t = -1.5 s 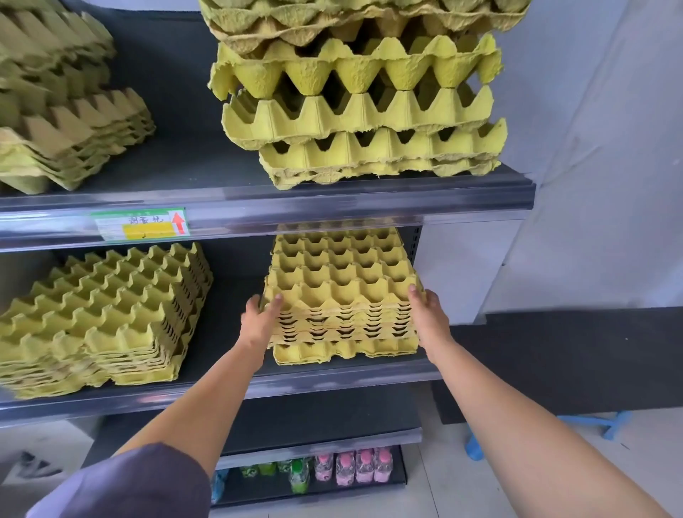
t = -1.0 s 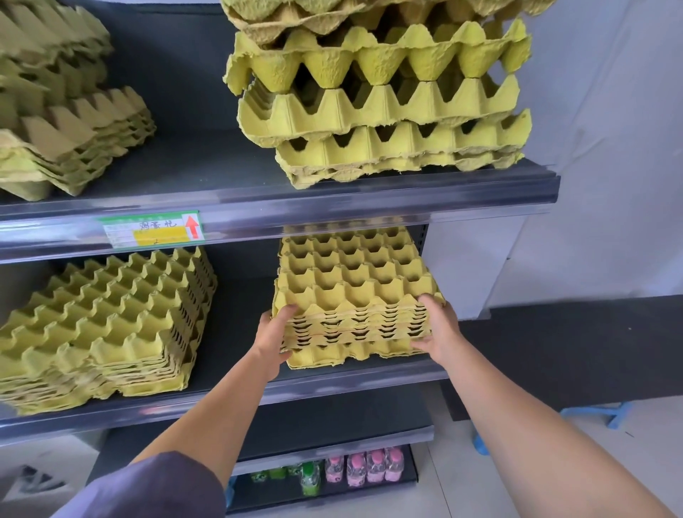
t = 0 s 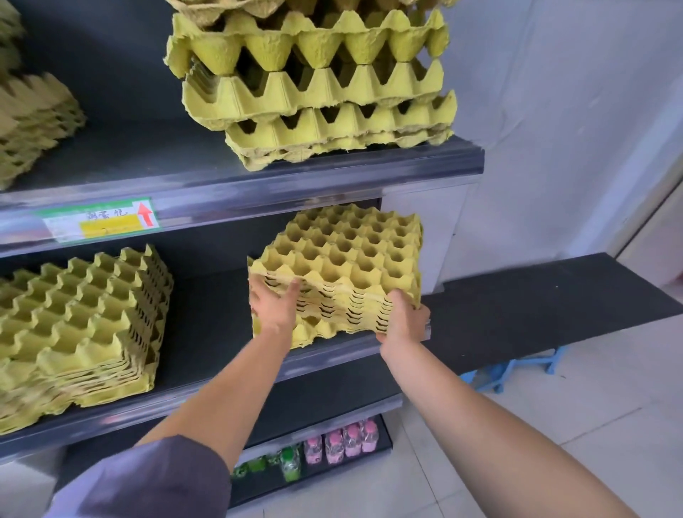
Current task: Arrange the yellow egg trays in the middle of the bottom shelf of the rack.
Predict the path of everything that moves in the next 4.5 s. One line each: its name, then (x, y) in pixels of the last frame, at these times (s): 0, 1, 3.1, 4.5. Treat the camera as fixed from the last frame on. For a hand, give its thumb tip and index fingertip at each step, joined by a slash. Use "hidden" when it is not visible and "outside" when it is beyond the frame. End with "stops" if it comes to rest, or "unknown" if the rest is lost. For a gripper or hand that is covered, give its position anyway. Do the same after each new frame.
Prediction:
thick stack of yellow egg trays: (341, 265) (323, 273) (324, 277) (308, 281)
left hand: (298, 277)/(256, 275) (355, 297)/(329, 310) (262, 294)/(253, 293) (245, 295)/(238, 291)
right hand: (393, 290)/(407, 298) (412, 254)/(422, 269) (330, 283)/(328, 294) (389, 276)/(391, 273)

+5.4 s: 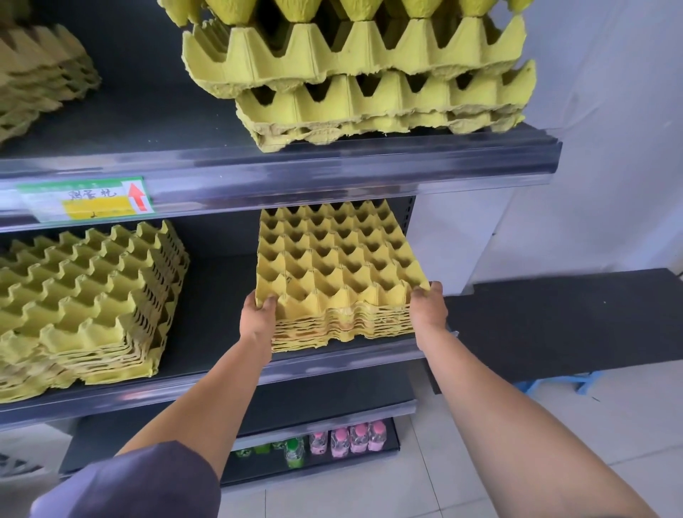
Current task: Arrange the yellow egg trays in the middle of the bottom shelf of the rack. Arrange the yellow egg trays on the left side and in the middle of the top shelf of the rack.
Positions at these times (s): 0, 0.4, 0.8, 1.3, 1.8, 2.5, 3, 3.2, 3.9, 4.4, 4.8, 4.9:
thick stack of yellow egg trays: (336, 272) (337, 267) (322, 247) stops
left hand: (271, 293)/(259, 290) (280, 288)/(260, 272) (258, 287)/(262, 283) (67, 303)/(81, 303) outside outside outside outside unknown
right hand: (421, 290)/(428, 284) (408, 286)/(428, 268) (399, 273)/(406, 254) (225, 241)/(230, 224) outside outside outside outside outside outside outside outside

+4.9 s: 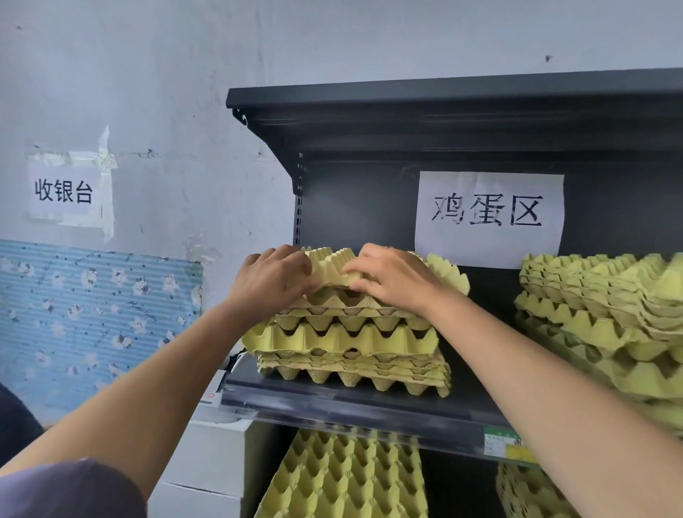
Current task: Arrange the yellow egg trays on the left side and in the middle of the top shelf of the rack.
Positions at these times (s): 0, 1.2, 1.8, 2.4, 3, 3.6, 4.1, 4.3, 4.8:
single yellow egg tray: (357, 267) (361, 240) (333, 270) (319, 266) (319, 254) (359, 281) (353, 277) (347, 256) (342, 276)
thin stack of yellow and tan egg trays: (350, 309) (350, 309) (350, 309) (350, 309) (350, 309) (350, 309) (353, 307) (346, 293) (342, 304)
left hand: (324, 280)/(310, 273) (330, 289)/(313, 269) (246, 297)/(259, 276) (304, 262)/(312, 248) (280, 284)/(284, 241) (320, 296)/(313, 298) (307, 308)/(316, 294) (298, 299)/(305, 285) (295, 307)/(304, 289)
right hand: (349, 282)/(343, 270) (385, 281)/(394, 269) (373, 281)/(379, 273) (381, 244)/(369, 239) (350, 259)/(357, 263) (402, 304)/(400, 275) (391, 317)/(392, 300) (389, 318)/(388, 299) (381, 317)/(380, 301)

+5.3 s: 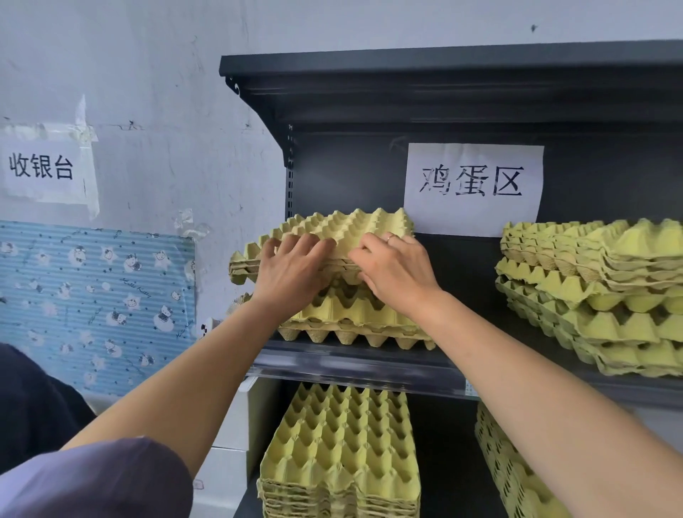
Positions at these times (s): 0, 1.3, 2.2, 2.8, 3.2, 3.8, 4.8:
single yellow egg tray: (329, 233) (358, 261) (368, 232) (335, 264) (335, 271) (352, 246) (349, 254)
thin stack of yellow and tan egg trays: (329, 264) (379, 290) (408, 270) (344, 291) (336, 302) (354, 286) (350, 283)
left hand: (322, 275)/(324, 245) (387, 249)/(391, 245) (337, 272)/(357, 243) (289, 294)/(316, 269) (300, 325)/(318, 278) (321, 295)/(338, 256) (309, 295)/(321, 254)
right hand: (373, 278)/(364, 267) (440, 289)/(420, 243) (398, 271)/(391, 243) (345, 300)/(341, 273) (352, 329)/(345, 277) (378, 299)/(366, 258) (357, 296)/(347, 252)

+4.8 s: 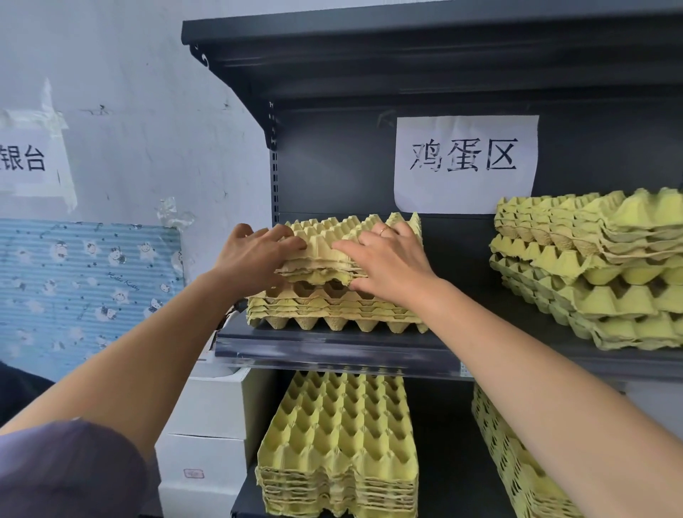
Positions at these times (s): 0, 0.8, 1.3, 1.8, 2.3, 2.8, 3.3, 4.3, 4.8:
single yellow egg tray: (336, 237) (315, 248) (313, 241) (312, 226) (338, 222) (339, 243) (337, 251) (344, 253) (325, 255)
thin stack of yellow and tan egg trays: (333, 267) (308, 274) (302, 263) (323, 249) (334, 243) (335, 270) (335, 277) (344, 286) (322, 283)
left hand: (296, 282)/(306, 238) (442, 283)/(433, 231) (401, 254)/(411, 226) (342, 256)/(371, 212) (286, 245)/(306, 216) (280, 271)/(299, 250) (304, 281)/(301, 260) (337, 273)/(318, 257) (465, 237)/(454, 232)
right hand: (346, 281)/(333, 235) (436, 268)/(414, 230) (419, 263)/(404, 223) (398, 240)/(387, 229) (373, 253)/(362, 225) (354, 283)/(346, 260) (349, 271)/(333, 257) (356, 265)/(363, 256) (481, 239)/(474, 222)

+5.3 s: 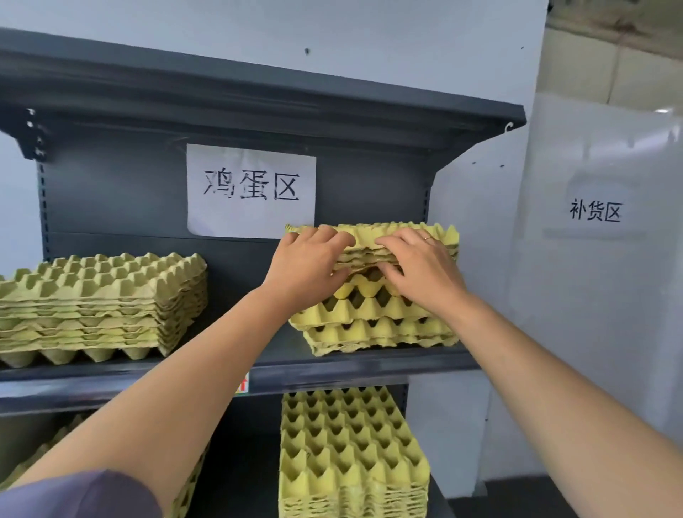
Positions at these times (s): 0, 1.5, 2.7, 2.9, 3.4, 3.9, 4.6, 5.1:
short stack of yellow egg trays: (371, 244) (375, 231) (362, 250) (360, 248) (394, 232) (370, 233) (362, 258) (368, 249)
left hand: (350, 262)/(351, 236) (358, 251)/(368, 215) (444, 258)/(445, 218) (432, 255)/(438, 211) (410, 251)/(413, 211) (331, 253)/(333, 213) (346, 285)/(330, 243) (344, 276)/(340, 238)
right hand: (381, 259)/(376, 237) (392, 262)/(401, 223) (430, 262)/(430, 216) (433, 252)/(434, 232) (444, 246)/(454, 214) (397, 256)/(405, 218) (376, 290)/(380, 234) (400, 281)/(412, 250)

